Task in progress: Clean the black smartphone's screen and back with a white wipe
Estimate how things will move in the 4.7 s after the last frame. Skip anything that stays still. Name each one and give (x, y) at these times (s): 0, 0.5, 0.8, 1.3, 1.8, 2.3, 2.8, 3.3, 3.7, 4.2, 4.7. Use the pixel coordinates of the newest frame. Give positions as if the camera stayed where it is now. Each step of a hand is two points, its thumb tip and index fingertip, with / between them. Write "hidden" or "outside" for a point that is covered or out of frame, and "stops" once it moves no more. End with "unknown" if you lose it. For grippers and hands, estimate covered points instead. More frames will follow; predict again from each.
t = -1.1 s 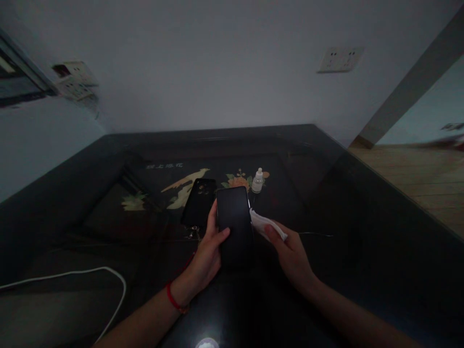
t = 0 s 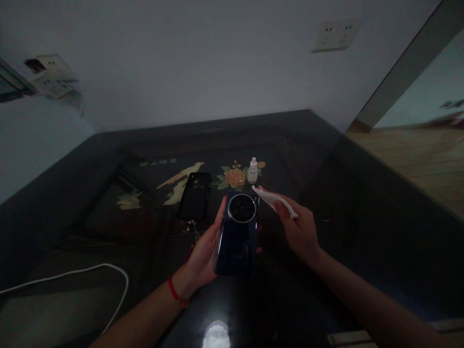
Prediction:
dark smartphone: (238, 233) (237, 224) (222, 220) (235, 232) (240, 237) (235, 232) (238, 239) (226, 227) (241, 239) (241, 243) (229, 225)
white wipe: (273, 200) (223, 259) (237, 236) (258, 203) (230, 239) (280, 193) (266, 208) (250, 221) (271, 201) (232, 232) (270, 204)
left hand: (223, 215)/(227, 199) (210, 212)/(222, 200) (202, 207)/(209, 192) (218, 215)/(225, 197) (217, 217)/(232, 205) (212, 213)/(223, 196) (217, 217)/(230, 200) (204, 210)/(216, 193) (220, 217)/(232, 201) (222, 219)/(240, 210) (208, 211)/(212, 195)
right hand: (274, 204)/(261, 193) (230, 270)/(214, 257) (249, 245)/(233, 238) (264, 211)/(249, 195) (238, 247)/(223, 233) (280, 200)/(268, 185) (269, 214)/(253, 202) (256, 228)/(243, 216) (272, 212)/(257, 196) (241, 237)/(228, 227) (272, 215)/(259, 201)

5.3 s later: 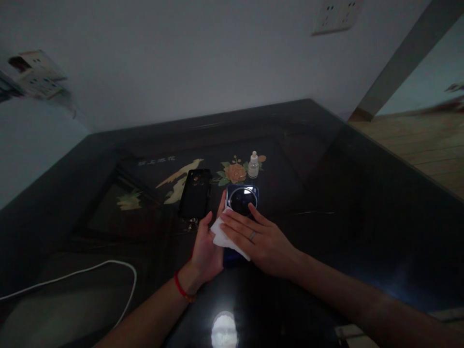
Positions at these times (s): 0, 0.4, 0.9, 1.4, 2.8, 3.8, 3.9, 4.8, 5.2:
dark smartphone: (240, 218) (237, 216) (240, 220) (228, 216) (234, 218) (224, 213) (223, 212) (232, 220) (242, 230)
white wipe: (226, 236) (225, 241) (223, 234) (231, 273) (222, 268) (248, 252) (235, 258) (248, 225) (267, 198)
left hand: (214, 212)/(226, 200) (210, 209)/(222, 195) (211, 208)/(225, 196) (198, 202)/(214, 190) (208, 206)/(218, 193) (200, 201)/(210, 188) (200, 202)/(210, 188) (204, 204)/(216, 191) (218, 212)/(230, 193)
right hand: (239, 240)/(220, 229) (236, 251)/(219, 239) (234, 243)/(218, 227) (239, 272)/(223, 263) (238, 261)/(221, 250) (261, 255)/(244, 243) (248, 263)/(233, 255) (255, 231)/(241, 221) (276, 205)/(262, 184)

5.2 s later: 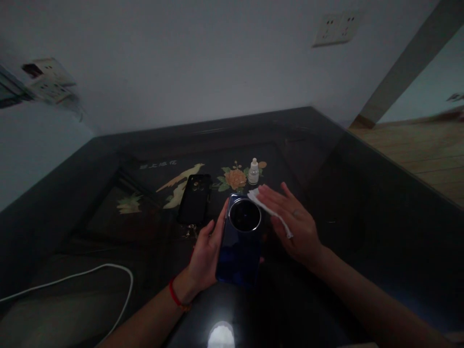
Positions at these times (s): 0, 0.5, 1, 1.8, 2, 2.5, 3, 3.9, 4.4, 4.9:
dark smartphone: (241, 240) (233, 235) (242, 245) (238, 240) (235, 236) (236, 237) (241, 245) (232, 232) (236, 236) (235, 236)
white wipe: (266, 208) (241, 230) (233, 226) (234, 232) (243, 224) (236, 227) (233, 228) (271, 206) (281, 191) (248, 220)
left hand: (216, 220)/(229, 201) (209, 216)/(222, 200) (219, 220)/(235, 207) (215, 218)/(230, 205) (210, 217)/(223, 201) (212, 217)/(226, 202) (220, 221)/(235, 208) (208, 215)/(217, 197) (211, 218)/(220, 199) (214, 217)/(222, 201)
right hand: (275, 215)/(261, 194) (249, 239)/(236, 225) (241, 238)/(228, 223) (243, 243)/(228, 229) (252, 233)/(236, 220) (246, 236)/(232, 224) (241, 237)/(228, 225) (279, 212)/(263, 201) (290, 186)/(276, 183) (259, 228)/(242, 217)

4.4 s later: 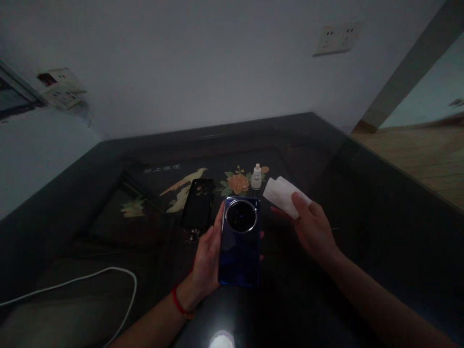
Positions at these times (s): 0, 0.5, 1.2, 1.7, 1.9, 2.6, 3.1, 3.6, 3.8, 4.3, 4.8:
dark smartphone: (240, 242) (238, 241) (234, 235) (231, 234) (231, 235) (212, 237) (227, 242) (245, 239) (258, 233) (264, 227) (263, 226)
white wipe: (285, 196) (252, 226) (284, 211) (283, 200) (283, 201) (272, 200) (277, 200) stops
black phone case with charm: (197, 204) (197, 204) (197, 204) (197, 204) (197, 204) (197, 204) (197, 204) (197, 204) (197, 204) (201, 208) (240, 239)
left hand: (215, 223)/(223, 204) (218, 222)/(225, 205) (213, 217)/(219, 201) (213, 224)/(209, 199) (214, 223)/(210, 199) (203, 215)/(234, 217) (213, 218)/(241, 215) (234, 224)/(243, 214) (208, 198)/(227, 197) (195, 195)/(193, 190) (235, 225)/(233, 213)
right hand: (293, 191)/(279, 188) (263, 234)/(246, 222) (289, 210)/(274, 202) (291, 193)/(284, 194) (292, 192)/(284, 193) (272, 205)/(266, 195) (264, 213)/(255, 209) (263, 218)/(249, 207) (274, 206)/(255, 203) (286, 201)/(265, 196) (285, 208)/(269, 194)

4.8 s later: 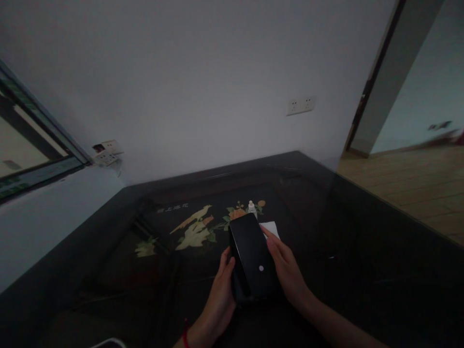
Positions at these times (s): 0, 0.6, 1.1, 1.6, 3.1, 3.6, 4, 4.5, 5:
dark smartphone: (254, 254) (249, 258) (248, 263) (262, 272) (261, 275) (260, 276) (261, 275) (238, 256) (235, 253)
black phone case with charm: (240, 271) (245, 264) (247, 266) (262, 274) (261, 277) (260, 277) (262, 277) (239, 258) (235, 254)
left hand: (233, 256)/(233, 246) (235, 260)/(227, 245) (241, 262)/(228, 247) (251, 275)/(238, 249) (250, 285)/(242, 252) (249, 285)/(243, 254) (249, 281)/(243, 252) (231, 260)/(221, 242) (229, 255)/(219, 239)
right hand: (267, 237)/(259, 226) (257, 244)/(254, 228) (257, 242)/(253, 228) (263, 239)/(260, 227) (262, 243)/(255, 234) (264, 243)/(258, 237) (263, 242)/(255, 232) (249, 277)/(246, 278) (245, 279)/(243, 269)

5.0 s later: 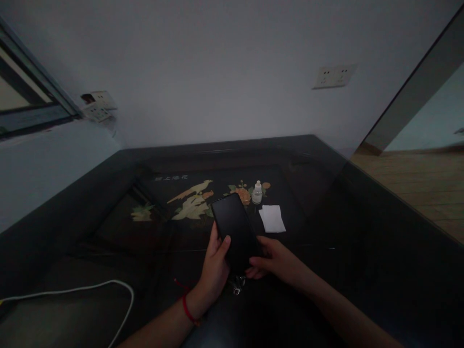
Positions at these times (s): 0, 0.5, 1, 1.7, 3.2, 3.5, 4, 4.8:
dark smartphone: (236, 233) (244, 221) (243, 220) (242, 214) stops
white wipe: (273, 218) (273, 218) (273, 218) (273, 218) (262, 219) stops
black phone case with charm: (236, 234) (244, 222) (243, 222) (242, 215) stops
left hand: (230, 234)/(219, 216) (242, 244)/(240, 229) (245, 236)/(241, 223) (241, 239)/(237, 219) (235, 240)/(229, 215) (234, 240)/(230, 216) (224, 223)/(225, 209) (177, 200)/(184, 199)
right hand: (246, 261)/(243, 248) (250, 248)/(247, 241) (247, 238)/(251, 218) (249, 221)/(253, 210) (264, 229)/(258, 217) (263, 228)/(257, 217) (259, 198)/(262, 191) (325, 191)/(324, 189)

